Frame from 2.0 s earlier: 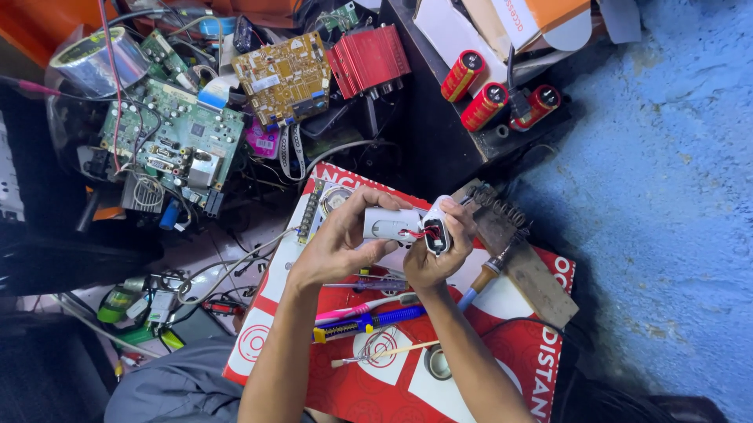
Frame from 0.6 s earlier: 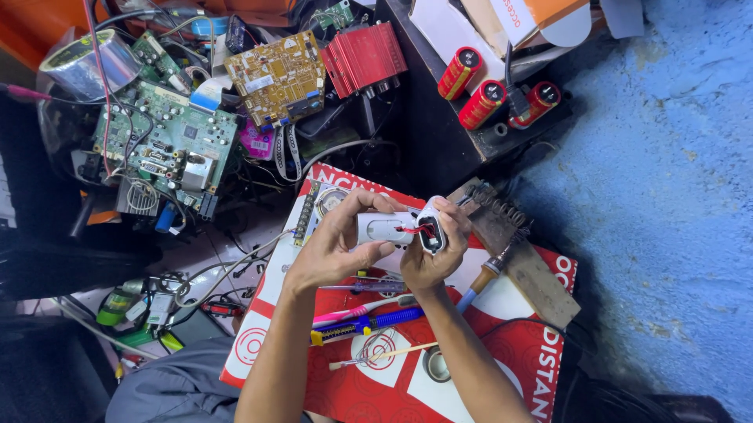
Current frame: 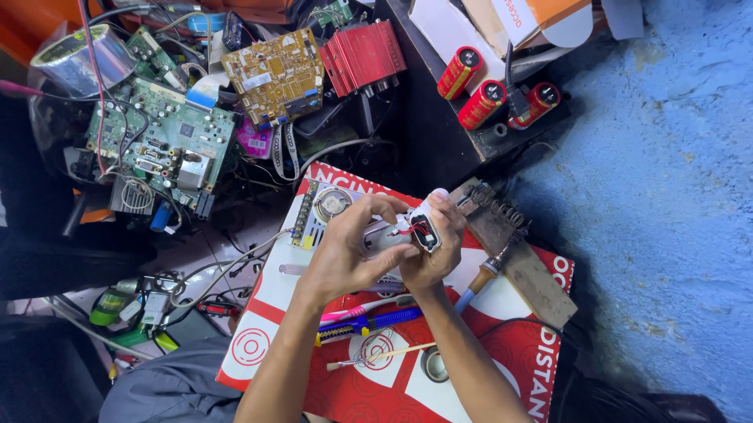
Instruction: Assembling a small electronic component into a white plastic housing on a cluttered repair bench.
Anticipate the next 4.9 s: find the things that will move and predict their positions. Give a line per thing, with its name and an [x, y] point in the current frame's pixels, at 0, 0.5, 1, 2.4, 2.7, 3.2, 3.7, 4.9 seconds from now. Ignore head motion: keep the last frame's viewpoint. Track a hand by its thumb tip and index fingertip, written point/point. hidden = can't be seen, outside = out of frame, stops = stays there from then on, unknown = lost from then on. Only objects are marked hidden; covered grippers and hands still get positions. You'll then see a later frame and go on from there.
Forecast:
white rounded plastic housing: [427, 223] [422, 213] [423, 208] [433, 202] [431, 204] [427, 203] [417, 208] [439, 218]
white plastic cylinder with red wires: [384, 237] [382, 242] [383, 242] hidden hidden hidden hidden [503, 231]
left hand: [412, 251]/[396, 223] [409, 239]/[406, 227] [405, 226]/[404, 222] [407, 225]/[406, 218] [402, 223]/[402, 220] [405, 225]/[400, 221] [401, 226]/[397, 215] [415, 253]/[427, 225]
right hand: [406, 232]/[432, 214] [400, 235]/[421, 205] [409, 218]/[419, 201] [407, 220]/[418, 203] [402, 221]/[412, 205] [397, 218]/[406, 205] [404, 217]/[415, 201] [464, 206]/[478, 182]

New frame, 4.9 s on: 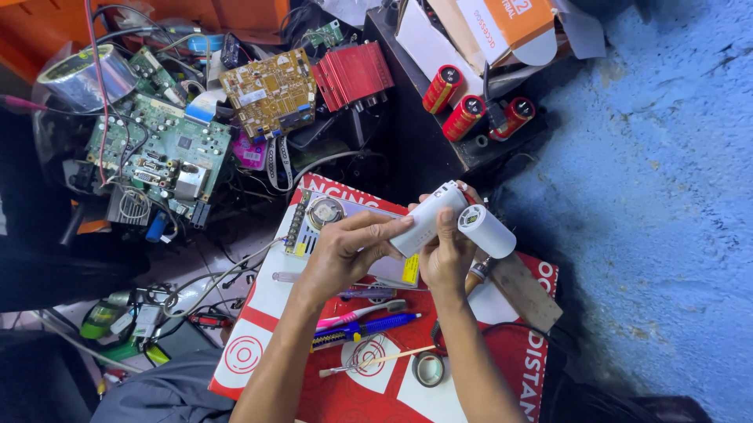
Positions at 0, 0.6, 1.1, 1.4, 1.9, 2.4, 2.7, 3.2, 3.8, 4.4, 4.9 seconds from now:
white rounded plastic housing: [427, 220] [424, 214] [416, 233] [421, 239] [431, 252] [405, 264] [404, 270] [401, 245] [397, 247] [398, 239] [402, 234]
white plastic cylinder with red wires: [487, 231] [438, 266] [380, 261] [371, 259] [381, 231] [381, 214] [417, 220] [435, 209] [452, 222] [447, 228] [453, 255]
left hand: [405, 252]/[415, 224] [379, 222]/[398, 205] [392, 252]/[384, 234] [388, 254]/[390, 238] [387, 255]/[376, 193] [378, 232]/[370, 177] [387, 232]/[377, 179] [393, 258]/[400, 214] [407, 258]/[414, 229] [404, 252]/[417, 223] [398, 247]/[404, 232]
right hand: [450, 209]/[463, 186] [397, 220]/[474, 189] [393, 229]/[420, 228] [399, 222]/[436, 211] [393, 241]/[435, 244] [368, 263]/[399, 255] [383, 265]/[410, 255] [372, 249]/[416, 226] [384, 258]/[435, 233] [448, 246]/[452, 204] [403, 259]/[452, 228]

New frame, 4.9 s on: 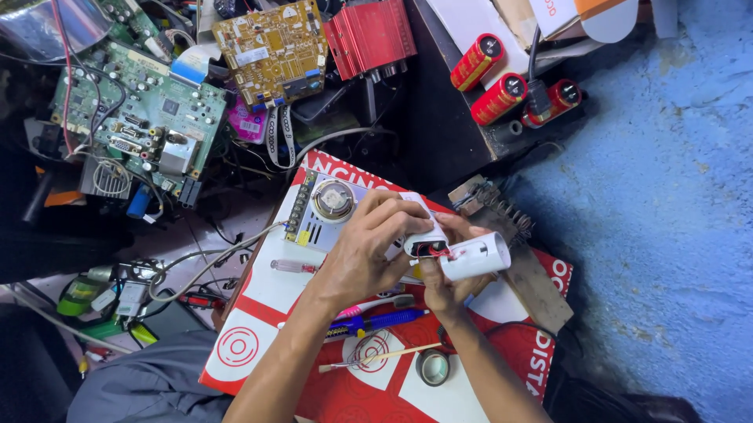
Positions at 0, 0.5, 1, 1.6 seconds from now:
white rounded plastic housing: [422, 230] [427, 238] [427, 241] [446, 253]
white plastic cylinder with red wires: [475, 256] [467, 281] [467, 283] [498, 298]
left hand: [418, 246]/[429, 231] [429, 247]/[433, 232] [429, 250]/[432, 231] [440, 261]/[454, 225]
right hand: [419, 256]/[476, 226] [419, 264]/[474, 247] [418, 262]/[472, 247] [451, 275]/[499, 261]

